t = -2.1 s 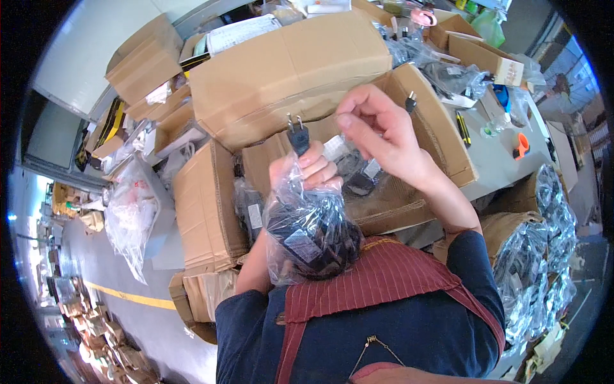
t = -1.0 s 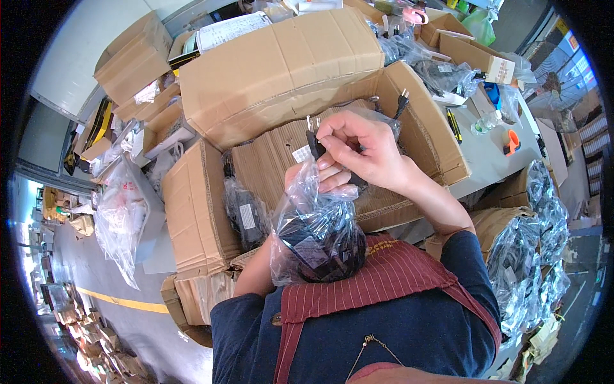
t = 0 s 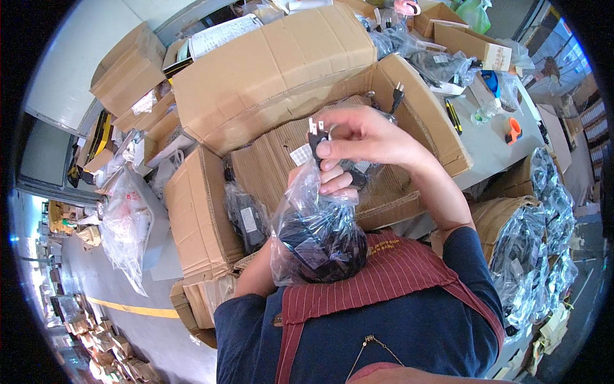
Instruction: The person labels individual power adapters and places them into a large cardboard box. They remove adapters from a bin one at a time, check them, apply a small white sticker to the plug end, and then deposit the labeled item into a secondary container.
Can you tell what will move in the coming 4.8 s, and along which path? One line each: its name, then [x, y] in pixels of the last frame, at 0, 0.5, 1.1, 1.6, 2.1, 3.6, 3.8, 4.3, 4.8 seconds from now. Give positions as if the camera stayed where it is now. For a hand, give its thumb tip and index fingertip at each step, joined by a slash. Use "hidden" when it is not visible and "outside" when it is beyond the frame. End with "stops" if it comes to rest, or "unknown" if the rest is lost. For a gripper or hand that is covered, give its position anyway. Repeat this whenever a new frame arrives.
black power adapter in clear bag: [319, 238] [343, 184] [364, 158] stops
black power adapter in clear bag: [247, 216] [252, 224] [264, 219] [262, 219] [271, 218] [302, 216] [302, 218] [303, 220] [300, 212]
left hand: [314, 159]/[318, 170] [241, 183]/[228, 178] [251, 187]/[244, 189] [248, 185]/[223, 178] [253, 167]/[243, 154] [257, 174]/[285, 179] [259, 173]/[279, 185] [265, 179]/[295, 184] [259, 194]/[287, 185]
right hand: [323, 142]/[318, 131] [373, 99]/[375, 109] [387, 96]/[388, 97] [384, 86]/[391, 75] [361, 121]/[353, 97] [281, 160]/[262, 143] [279, 164]/[260, 148] [280, 155]/[266, 128] [278, 180]/[265, 167]

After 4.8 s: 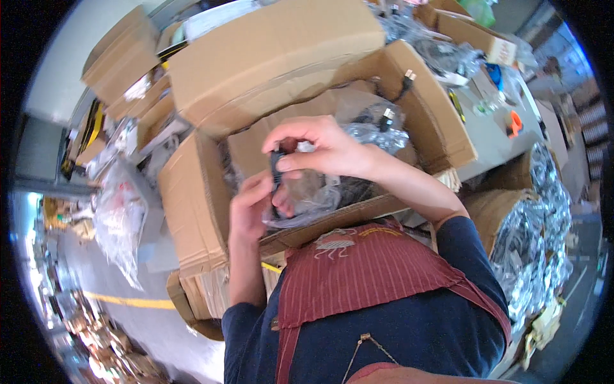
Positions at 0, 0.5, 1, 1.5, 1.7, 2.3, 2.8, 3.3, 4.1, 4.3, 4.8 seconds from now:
black power adapter in clear bag: [374, 142] [374, 142] [374, 142] [374, 142] [374, 142] [374, 142] [311, 176] [260, 171] [258, 170] [266, 166] [303, 157]
black power adapter in clear bag: [305, 200] [299, 199] [277, 200] [263, 227] [269, 219] [305, 191] [278, 195] [243, 194] [244, 193] [240, 186] [261, 173]
black power adapter in clear bag: [369, 115] [369, 115] [369, 115] [369, 115] [369, 115] [369, 115] [360, 142] [350, 139] [362, 142] [422, 144] [565, 257]
left hand: [262, 181]/[291, 171] [298, 216]/[295, 193] [247, 176]/[253, 170] [327, 218]/[338, 217] [336, 206]/[351, 197] [328, 172]/[340, 149] [257, 179]/[258, 173] [195, 169]/[208, 168] [196, 178]/[206, 176] [200, 172]/[214, 164] [264, 105]/[279, 97]
right hand: [283, 166]/[270, 152] [339, 138]/[325, 107] [370, 140]/[377, 132] [296, 191]/[303, 191] [340, 116]/[339, 99] [391, 180]/[393, 173] [394, 110]/[393, 107] [369, 107]/[377, 111] [381, 99]/[378, 95] [444, 94]/[436, 80] unknown

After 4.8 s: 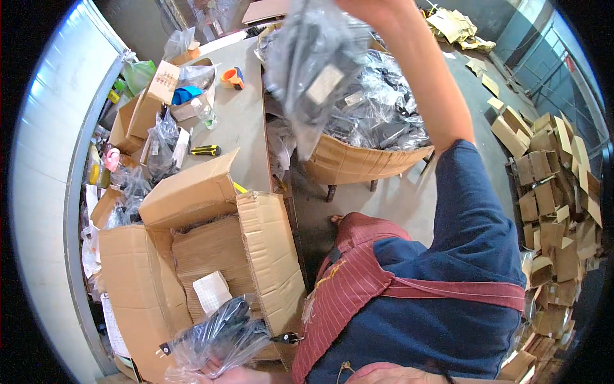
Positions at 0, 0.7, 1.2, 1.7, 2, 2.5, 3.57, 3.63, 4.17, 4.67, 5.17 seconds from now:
black power adapter in clear bag: [213, 331] [194, 336] [216, 100] [254, 42] [250, 14] [307, 37] [312, 37] stops
black power adapter in clear bag: [235, 348] [228, 376] [212, 163] [251, 71] [246, 28] [303, 46] [312, 47] stops
black power adapter in clear bag: [312, 72] [340, 38] [343, 78] [316, 98] [312, 99] [312, 96] [328, 119] [329, 126] [325, 109] [316, 93] [316, 88]
left hand: [172, 355]/[169, 343] [154, 350]/[148, 333] [156, 85]/[163, 79] [221, 21]/[223, 26] outside [295, 8]/[301, 8] [304, 28]/[299, 22] [304, 30]/[307, 26] [287, 28]/[284, 26] [325, 48]/[321, 31] [314, 67]/[312, 66]
right hand: outside [359, 45]/[350, 41] [352, 99]/[340, 91] [337, 140]/[322, 115] [340, 140]/[324, 116] [340, 137]/[322, 120] [357, 142]/[333, 145] [360, 151]/[334, 149] [337, 135]/[327, 143] [331, 137]/[316, 120] [328, 127]/[316, 108]

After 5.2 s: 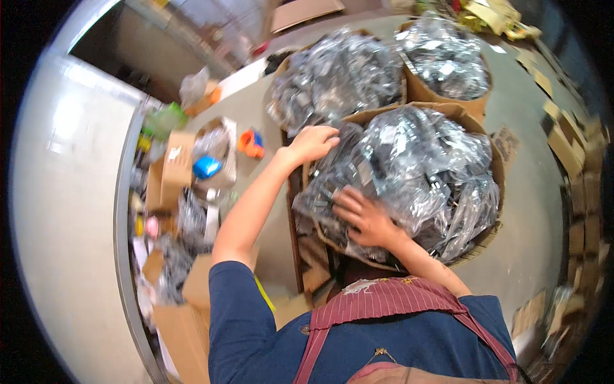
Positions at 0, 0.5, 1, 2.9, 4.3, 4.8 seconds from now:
black power adapter in clear bag: [334, 197] [343, 214] [309, 262] hidden hidden hidden
corrugated cardboard divider sheet: hidden [264, 343] [264, 343] outside hidden hidden
left hand: [339, 139]/[337, 132] [244, 315]/[242, 307] [302, 357]/[270, 350] outside [243, 383]/[215, 381] [233, 378]/[230, 376]
right hand: [354, 227]/[339, 208] [360, 216]/[337, 201] [301, 282]/[284, 279] [241, 341]/[238, 336] [240, 350]/[238, 346] [231, 348]/[237, 345]

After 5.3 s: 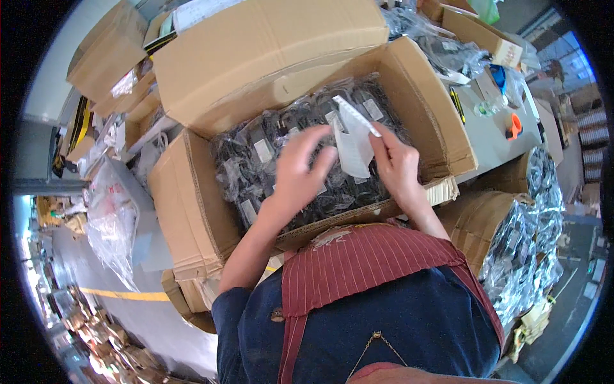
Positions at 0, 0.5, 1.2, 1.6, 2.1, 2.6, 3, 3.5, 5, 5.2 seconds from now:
white sticker sheet: [354, 136] [339, 153] [330, 156] [326, 154] [330, 158] [329, 158] [330, 159] [332, 160] [355, 155] [354, 165]
left hand: [330, 152]/[326, 129] [324, 149]/[329, 136] [327, 157]/[332, 145] [329, 159]/[332, 149] [326, 159]/[331, 151] [327, 159]/[332, 151] [327, 159]/[331, 150] [328, 160]/[332, 152] [271, 127]/[253, 116] [280, 127]/[264, 117]
right hand: [374, 141]/[372, 124] [376, 132]/[368, 117] [341, 148]/[343, 142] [345, 147]/[344, 142] [344, 146]/[344, 141] [343, 147]/[344, 142] [343, 147]/[344, 142] [344, 148]/[344, 141] [380, 117]/[379, 117] [379, 120]/[377, 119]

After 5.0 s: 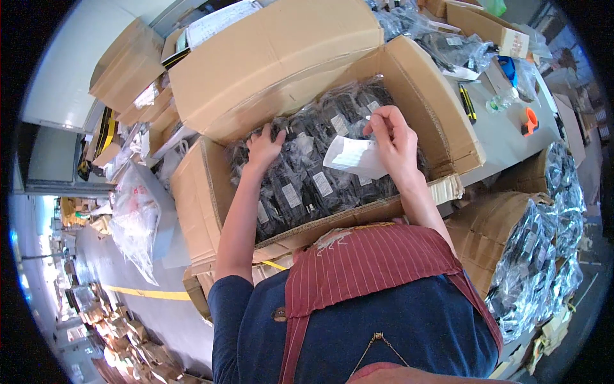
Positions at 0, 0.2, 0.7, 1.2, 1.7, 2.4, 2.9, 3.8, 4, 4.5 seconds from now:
white sticker sheet: [355, 156] [355, 166] [356, 170] [367, 174] [358, 175] [358, 175] [358, 175] [358, 175] [358, 175] hidden
black power adapter in clear bag: [321, 178] [321, 178] [316, 186] [317, 186] [341, 192] [334, 198] [327, 200] [318, 200] [322, 209] [423, 164]
small round white sticker: [368, 118] [367, 120] [368, 120] [371, 116] [350, 137] [346, 140] [333, 141] [314, 141] [320, 152] hidden
left hand: [282, 133]/[266, 124] [290, 133]/[276, 125] [302, 152]/[299, 135] [283, 132]/[271, 101] [343, 153]/[339, 125] [344, 157]/[340, 130] [340, 157]/[337, 132] [317, 156]/[319, 139] [324, 164]/[324, 141] [271, 117]/[271, 90]
right hand: [375, 117]/[374, 118] [373, 120]/[372, 119] [376, 120]/[372, 119] [376, 119]/[375, 118] [354, 143]/[360, 135] [352, 147]/[354, 139] [352, 154]/[346, 142] [348, 173]/[337, 150] [329, 221]/[318, 184] [484, 175]/[471, 134]

